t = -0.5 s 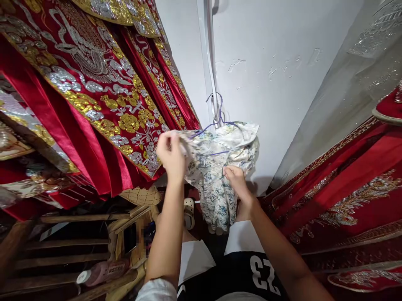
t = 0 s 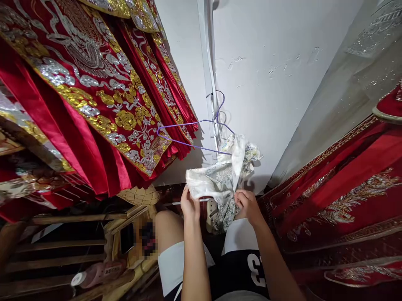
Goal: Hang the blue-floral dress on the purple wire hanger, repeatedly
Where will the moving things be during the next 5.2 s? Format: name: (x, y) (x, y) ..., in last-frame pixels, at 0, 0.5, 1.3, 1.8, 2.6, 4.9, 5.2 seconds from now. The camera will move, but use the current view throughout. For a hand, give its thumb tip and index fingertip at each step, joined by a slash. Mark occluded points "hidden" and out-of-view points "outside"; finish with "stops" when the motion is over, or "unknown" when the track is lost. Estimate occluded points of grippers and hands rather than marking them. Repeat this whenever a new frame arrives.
blue-floral white dress: (226, 182) (217, 212) (220, 182) (214, 179) (210, 183) (198, 209) (205, 196)
purple wire hanger: (204, 134) (204, 134) (204, 134) (223, 136) (224, 135) hidden hidden
left hand: (188, 185)/(189, 184) (225, 184)/(231, 185) (186, 172)/(184, 176) (176, 161)/(173, 163) (191, 127)/(194, 130) unknown

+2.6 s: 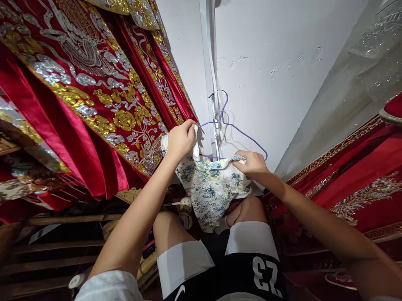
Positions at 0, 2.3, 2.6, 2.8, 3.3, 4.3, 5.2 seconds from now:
blue-floral white dress: (210, 184) (198, 213) (205, 198) (210, 189) (216, 177) (216, 174) (216, 171)
right hand: (237, 161)/(236, 160) outside/(206, 245) (245, 281)/(217, 230) (237, 224)/(226, 218) (227, 202)/(228, 212) (225, 206)/(227, 213) (230, 135)/(229, 140)

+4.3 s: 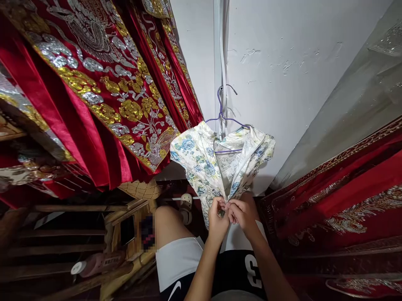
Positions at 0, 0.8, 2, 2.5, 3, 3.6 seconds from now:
blue-floral white dress: (219, 171) (220, 169) (226, 170) (235, 192) (229, 218) (220, 184)
left hand: (229, 207)/(226, 205) (236, 210)/(233, 210) (172, 171)/(177, 164) (220, 191)/(223, 200) (223, 181)/(230, 190) (186, 174)/(185, 179)
right hand: (226, 204)/(228, 211) (237, 132)/(236, 137) (237, 186)/(240, 195) (240, 186)/(228, 195) (224, 197)/(225, 196) (250, 150)/(242, 150)

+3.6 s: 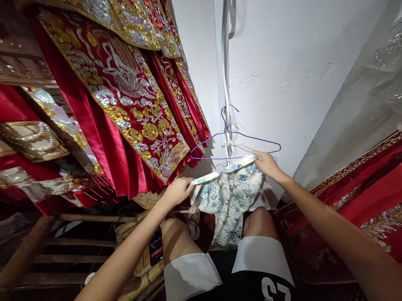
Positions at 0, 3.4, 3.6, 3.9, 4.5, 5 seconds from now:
blue-floral white dress: (227, 194) (285, 185) (275, 187) (251, 163) (225, 182) (225, 186)
purple wire hanger: (229, 144) (251, 126) (249, 128) (243, 132) (228, 140) (228, 140)
left hand: (194, 183)/(194, 189) (246, 170)/(234, 149) (263, 166)/(246, 142) unknown
right hand: (255, 160)/(248, 160) (322, 112)/(307, 128) (265, 100)/(263, 113) (209, 161)/(202, 163) (225, 207)/(219, 208) (235, 198)/(236, 208)

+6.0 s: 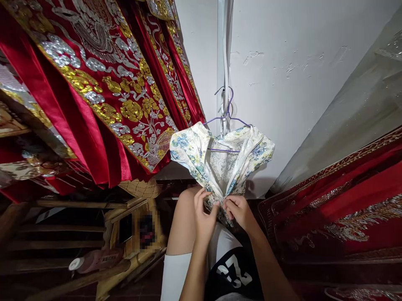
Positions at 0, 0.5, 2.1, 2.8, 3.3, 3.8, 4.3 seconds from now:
blue-floral white dress: (221, 171) (224, 168) (225, 158) (247, 172) (243, 197) (237, 188) (220, 179)
left hand: (216, 201)/(210, 195) (227, 208)/(224, 216) (176, 158)/(177, 148) (221, 174)/(222, 181) (249, 209)/(260, 202) unknown
right hand: (222, 200)/(225, 211) (226, 186)/(224, 198) (224, 182)/(224, 195) (230, 200)/(234, 213) unknown

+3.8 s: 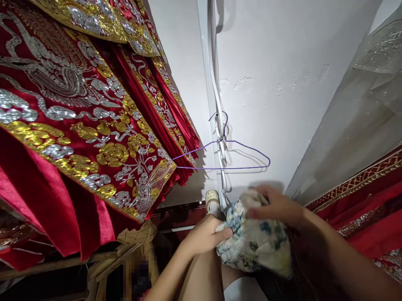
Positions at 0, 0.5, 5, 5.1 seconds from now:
blue-floral white dress: (254, 237) (227, 213) (222, 210) (225, 212)
right hand: (244, 215)/(247, 215) (236, 174)/(238, 180) (250, 236)/(255, 255) (251, 238)/(260, 257)

